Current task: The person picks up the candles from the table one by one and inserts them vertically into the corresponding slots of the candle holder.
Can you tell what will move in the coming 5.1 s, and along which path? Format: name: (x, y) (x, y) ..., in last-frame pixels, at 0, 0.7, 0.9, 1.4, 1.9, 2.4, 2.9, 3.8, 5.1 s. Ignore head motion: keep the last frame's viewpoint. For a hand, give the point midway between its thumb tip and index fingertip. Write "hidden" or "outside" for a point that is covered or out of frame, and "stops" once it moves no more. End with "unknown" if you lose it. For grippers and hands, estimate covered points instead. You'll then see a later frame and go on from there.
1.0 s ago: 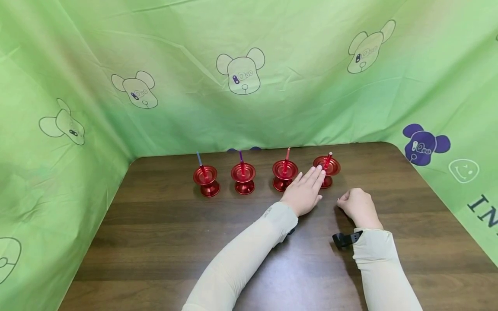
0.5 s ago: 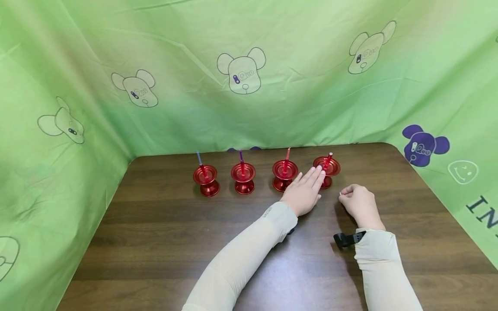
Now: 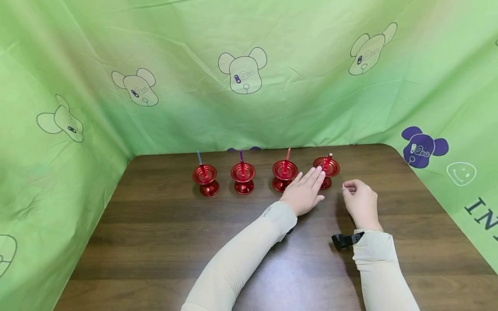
small pink candle: hidden hidden hidden (345, 169) (343, 154) (338, 149) (334, 151) stops
right hand: (357, 185) (357, 177) (358, 173) (360, 161) (360, 147) (356, 141) (351, 143) (351, 139) (348, 144)

